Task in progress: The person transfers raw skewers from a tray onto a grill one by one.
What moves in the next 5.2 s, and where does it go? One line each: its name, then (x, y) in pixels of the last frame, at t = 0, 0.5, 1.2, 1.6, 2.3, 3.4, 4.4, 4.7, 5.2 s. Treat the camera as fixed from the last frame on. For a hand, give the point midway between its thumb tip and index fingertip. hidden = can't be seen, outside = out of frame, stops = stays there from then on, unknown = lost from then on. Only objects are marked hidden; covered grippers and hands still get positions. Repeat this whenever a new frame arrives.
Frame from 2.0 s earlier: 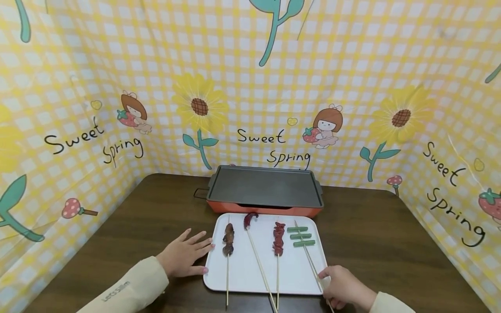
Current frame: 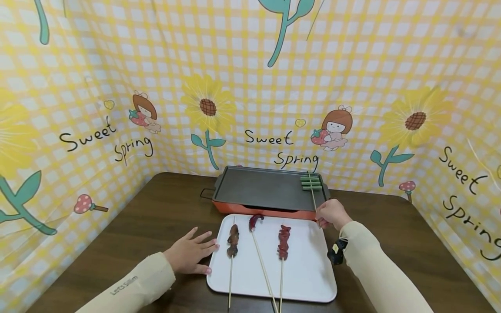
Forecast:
red meat skewer: (283, 245) (283, 245) (283, 245) (283, 245) (283, 245) (275, 246) (287, 181) (290, 172) (292, 178)
right hand: (306, 215) (305, 210) (284, 286) (280, 308) (276, 306) (291, 303) (279, 225) (280, 210) (282, 211)

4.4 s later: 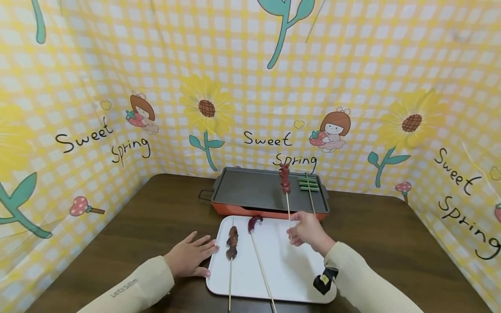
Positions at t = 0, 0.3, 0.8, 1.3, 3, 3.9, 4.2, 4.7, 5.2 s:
curved octopus tentacle skewer: (251, 230) (251, 230) (251, 230) (251, 230) (251, 230) (246, 232) (241, 221) (244, 197) (258, 177)
right hand: (279, 226) (279, 211) (281, 213) (279, 215) (259, 301) (270, 303) (273, 296) (266, 265) (266, 229)

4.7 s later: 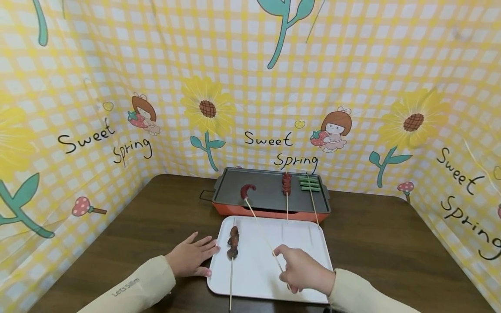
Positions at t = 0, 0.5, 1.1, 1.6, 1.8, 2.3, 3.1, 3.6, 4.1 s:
curved octopus tentacle skewer: (245, 197) (259, 177) (267, 172) (267, 177) stops
right hand: (267, 265) (266, 229) (272, 218) (272, 220) (272, 220) (268, 223) (231, 288) (223, 311) (216, 303)

